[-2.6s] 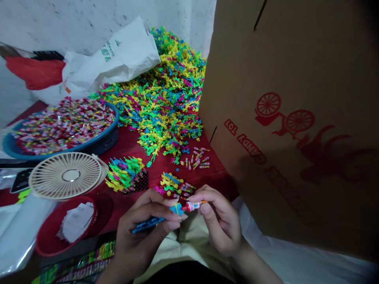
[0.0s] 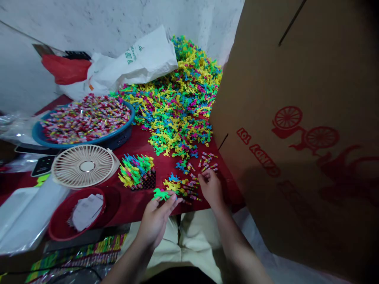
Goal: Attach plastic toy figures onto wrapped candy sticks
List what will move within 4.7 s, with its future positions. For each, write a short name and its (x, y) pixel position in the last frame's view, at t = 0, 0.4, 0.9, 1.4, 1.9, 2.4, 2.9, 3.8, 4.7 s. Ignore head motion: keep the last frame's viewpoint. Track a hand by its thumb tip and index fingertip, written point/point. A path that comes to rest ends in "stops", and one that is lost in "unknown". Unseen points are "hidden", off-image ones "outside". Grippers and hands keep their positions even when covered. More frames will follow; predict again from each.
green plastic toy figure: (163, 194) (161, 196) (170, 200) (172, 206) (170, 210) (185, 226) (212, 227) (217, 221) (223, 231)
wrapped candy stick: (205, 170) (202, 181) (208, 192) (202, 208) (202, 213) (219, 232) (234, 229) (247, 225) (259, 239)
left hand: (177, 197)/(173, 195) (171, 196)/(168, 195) (181, 204)/(177, 198) (180, 211)/(171, 202) (181, 216)/(169, 204) (199, 242)/(188, 229) (202, 258)/(199, 218) (206, 231)/(215, 219) (213, 233)/(224, 227)
right hand: (199, 175)/(200, 177) (198, 184)/(200, 182) (207, 191)/(206, 191) (205, 212)/(206, 211) (204, 216)/(203, 215) (194, 243)/(194, 222) (210, 235)/(211, 218) (225, 222)/(224, 211) (235, 240)/(231, 225)

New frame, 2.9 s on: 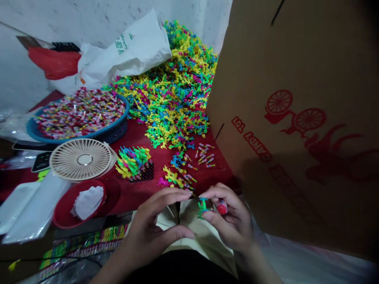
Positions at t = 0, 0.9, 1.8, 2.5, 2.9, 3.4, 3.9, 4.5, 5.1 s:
green plastic toy figure: (202, 206) (208, 202) (212, 209) (206, 209) (210, 209) (207, 213) (211, 215) (200, 216) (197, 223)
wrapped candy stick: (222, 207) (235, 204) (245, 214) (244, 215) (249, 216) (247, 220) (240, 217) (228, 234) (231, 234)
left hand: (193, 233)/(190, 198) (198, 210)/(206, 200) (203, 212)/(213, 205) (206, 214)/(210, 207) (206, 213)/(209, 203) (205, 215)/(210, 214) (204, 213)/(214, 218) (190, 215)/(202, 211) (187, 220)/(199, 219)
right hand: (201, 213)/(202, 199) (215, 202)/(215, 193) (223, 216)/(220, 204) (222, 217)/(221, 206) (225, 217)/(224, 206) (223, 221)/(221, 209) (224, 229)/(221, 208) (210, 229)/(201, 217) (195, 233)/(205, 234)

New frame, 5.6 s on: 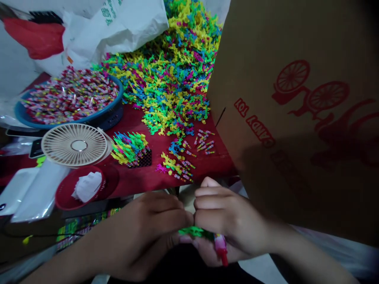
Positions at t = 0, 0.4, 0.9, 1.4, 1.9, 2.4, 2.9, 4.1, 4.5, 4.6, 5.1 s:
green plastic toy figure: (193, 232) (188, 255) (191, 222) (192, 190) (197, 190) (200, 188) (200, 190) (175, 205) (177, 216) (176, 215) (195, 238)
wrapped candy stick: (221, 246) (233, 273) (233, 234) (216, 215) (233, 215) (234, 209) (224, 222) hidden hidden (206, 226) (219, 259)
left hand: (179, 231)/(195, 240) (183, 260)/(192, 265) (182, 224)/(185, 218) (186, 202)/(187, 198) (195, 207)/(189, 185) (194, 208)/(195, 194) (190, 216)/(202, 219) (186, 219)/(179, 205) (181, 230)/(171, 216) (178, 228)/(171, 221) (165, 236)/(193, 235)
right hand: (192, 235)/(211, 240) outside/(198, 260) (194, 243)/(204, 235) (190, 208)/(210, 217) (199, 208)/(223, 228) (198, 202)/(218, 229) (196, 213)/(208, 233) unknown

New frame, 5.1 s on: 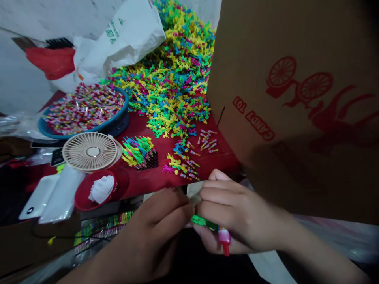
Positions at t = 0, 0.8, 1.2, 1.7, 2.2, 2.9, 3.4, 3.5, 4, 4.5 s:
green plastic toy figure: (202, 222) (205, 248) (203, 205) (214, 203) (209, 196) (206, 210) (206, 203) (203, 192) (189, 203) (187, 209)
wrapped candy stick: (224, 238) (246, 272) (250, 239) (261, 249) (260, 228) (237, 239) (227, 219) (216, 206) (216, 212) (207, 220)
left hand: (176, 221)/(200, 218) (186, 247)/(210, 252) (184, 215)/(194, 205) (193, 218)/(203, 204) (192, 213)/(202, 202) (185, 222)/(205, 214) (188, 211)/(195, 222) (190, 201)/(195, 211) (197, 203)/(198, 216) (194, 209)/(192, 222)
right hand: (198, 221)/(209, 228) (202, 267)/(211, 259) (208, 212)/(207, 208) (223, 207)/(212, 210) (213, 202)/(210, 204) (217, 212)/(202, 205) (200, 204)/(197, 204) (198, 193)/(196, 200) (196, 200)/(194, 207) (195, 210)/(191, 215)

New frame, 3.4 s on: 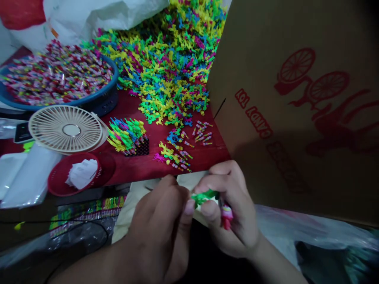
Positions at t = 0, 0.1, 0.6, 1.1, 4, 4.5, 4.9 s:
green plastic toy figure: (203, 197) (199, 185) (183, 195) (181, 201) hidden hidden hidden
wrapped candy stick: (226, 215) (214, 200) (211, 206) (201, 214) hidden hidden hidden
left hand: (183, 204)/(190, 216) (185, 194)/(189, 205) (192, 196)/(191, 209) (188, 202)/(185, 215) unknown
right hand: (198, 198)/(193, 198) (195, 186)/(192, 192) (190, 192)/(188, 199) (189, 203)/(185, 209) (205, 143)/(197, 148) (192, 107)/(195, 107) (197, 114)/(194, 118)

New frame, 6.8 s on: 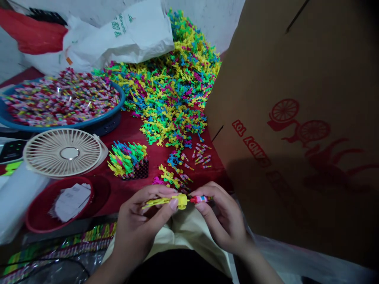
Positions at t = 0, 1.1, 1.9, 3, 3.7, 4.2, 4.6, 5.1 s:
wrapped candy stick: (200, 199) (189, 204) (153, 180) hidden hidden hidden hidden hidden
yellow plastic toy figure: (168, 202) (165, 206) (164, 168) hidden hidden hidden hidden hidden
candy stick with magenta toy figure: (159, 181) (159, 181) (159, 181) (159, 181) (159, 181) (173, 177) (154, 160) (145, 161)
left hand: (176, 199)/(171, 196) (175, 204)/(178, 204) (128, 187)/(114, 181) (126, 180)/(119, 177) (126, 180)/(124, 182) (125, 182)/(123, 183) (123, 180)/(121, 180) (123, 180)/(122, 181)
right hand: (197, 204)/(191, 198) (190, 199)/(191, 218) (151, 182)/(153, 185) (138, 176)/(137, 175) (175, 193)/(177, 192) (161, 189)/(166, 187) (144, 166)/(145, 166) (143, 168)/(142, 164)

